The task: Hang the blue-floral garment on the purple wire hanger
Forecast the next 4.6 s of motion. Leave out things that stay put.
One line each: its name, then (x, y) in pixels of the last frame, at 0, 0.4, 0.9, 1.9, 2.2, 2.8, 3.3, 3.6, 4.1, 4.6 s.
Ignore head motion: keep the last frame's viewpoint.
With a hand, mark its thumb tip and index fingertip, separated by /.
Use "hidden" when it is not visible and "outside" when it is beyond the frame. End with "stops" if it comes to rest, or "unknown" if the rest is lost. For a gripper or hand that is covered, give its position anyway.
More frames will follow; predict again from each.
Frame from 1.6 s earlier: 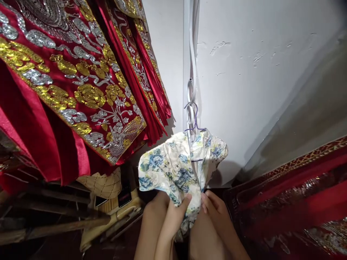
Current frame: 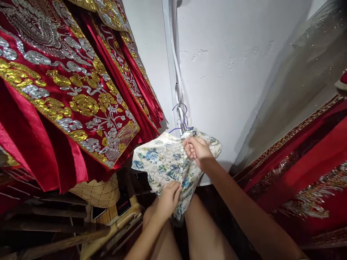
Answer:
blue-floral white garment: (176, 168) (181, 171) (181, 159) (201, 164) (198, 171) (197, 209) (201, 192) (175, 181) (180, 174) (179, 176)
left hand: (181, 186)/(184, 190) (181, 139)/(183, 143) (143, 162)/(145, 166) (213, 185)/(214, 192) (213, 184)/(216, 190) (189, 177)/(217, 185) (182, 202)/(179, 196) (151, 169)/(153, 169) (152, 163)/(154, 162) (150, 161)/(151, 164)
right hand: (186, 140)/(184, 144) (185, 147)/(185, 154) (188, 172)/(190, 180) (206, 158)/(195, 166) (204, 182)/(196, 186) (202, 225)/(201, 242) (212, 178)/(210, 184) (193, 149)/(189, 146) (205, 153)/(203, 150) (203, 160)/(205, 160)

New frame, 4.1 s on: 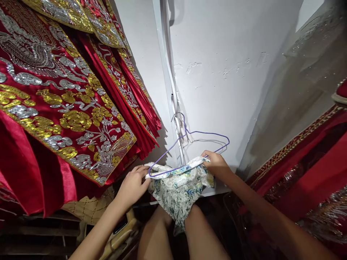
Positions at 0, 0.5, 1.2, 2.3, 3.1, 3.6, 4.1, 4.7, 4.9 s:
blue-floral white garment: (179, 188) (177, 190) (190, 187) (190, 182) (159, 202) (165, 187) (163, 188) (166, 185) (164, 184)
purple wire hanger: (189, 148) (189, 148) (190, 142) (183, 141) (145, 172) (162, 153) (175, 138) stops
left hand: (149, 176)/(152, 174) (146, 174)/(148, 177) (160, 157)/(162, 156) (152, 157)/(153, 157) unknown
right hand: (205, 164)/(202, 161) (203, 172)/(205, 172) (222, 159)/(227, 136) unknown

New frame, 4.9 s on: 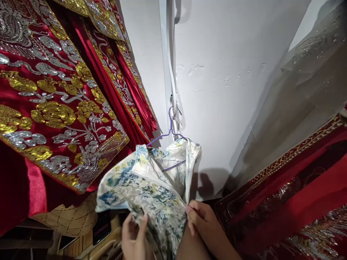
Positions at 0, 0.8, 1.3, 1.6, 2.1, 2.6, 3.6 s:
blue-floral white garment: (156, 191) (160, 182) (165, 187) (163, 178) (185, 196) (182, 245) (173, 202)
left hand: (149, 214)/(140, 212) (174, 206)/(178, 212) (163, 153)/(165, 152) (102, 160)/(102, 163) (157, 185)/(159, 186) (179, 206)/(182, 189) (131, 184)/(133, 183)
right hand: (184, 206)/(192, 222) (169, 144)/(169, 155) (170, 160)/(169, 172) (172, 187)/(174, 200) (210, 212)/(212, 232) (177, 221)/(173, 236) (205, 169)/(209, 174)

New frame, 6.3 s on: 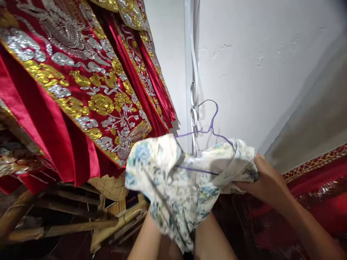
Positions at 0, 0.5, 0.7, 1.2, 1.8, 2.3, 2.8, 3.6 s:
blue-floral white garment: (184, 184) (183, 175) (177, 176) (181, 177) (188, 168) (181, 171) (193, 173) (190, 167)
purple wire hanger: (207, 144) (197, 136) stops
right hand: (235, 176)/(239, 158) (221, 171)/(220, 154) (200, 186)/(201, 179) (201, 196)/(206, 212) (190, 195)/(189, 207) (208, 141)/(205, 145) (198, 152)/(197, 164) (195, 184)/(200, 199)

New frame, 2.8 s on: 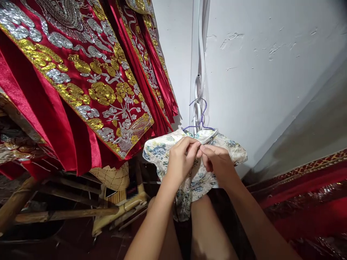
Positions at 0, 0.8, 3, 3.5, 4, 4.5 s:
blue-floral white garment: (194, 168) (191, 162) (201, 199) (196, 189) (197, 222) (188, 185)
left hand: (197, 144)/(200, 145) (148, 146)/(153, 153) (218, 190)/(221, 192) (197, 182)/(205, 176) (176, 214)/(172, 213) (156, 168)/(156, 169)
right hand: (200, 147)/(199, 159) (195, 179)/(199, 193) (220, 179)/(209, 184) (197, 192)/(198, 190) (231, 252)/(213, 226) (217, 163)/(209, 154)

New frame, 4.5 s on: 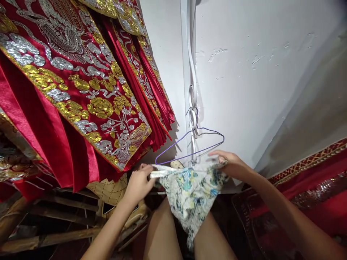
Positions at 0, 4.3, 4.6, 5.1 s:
blue-floral white garment: (190, 194) (184, 188) (184, 174) (190, 162)
right hand: (216, 168)/(208, 160) (193, 193)/(201, 202) (200, 196)/(204, 212) (191, 195)/(193, 206)

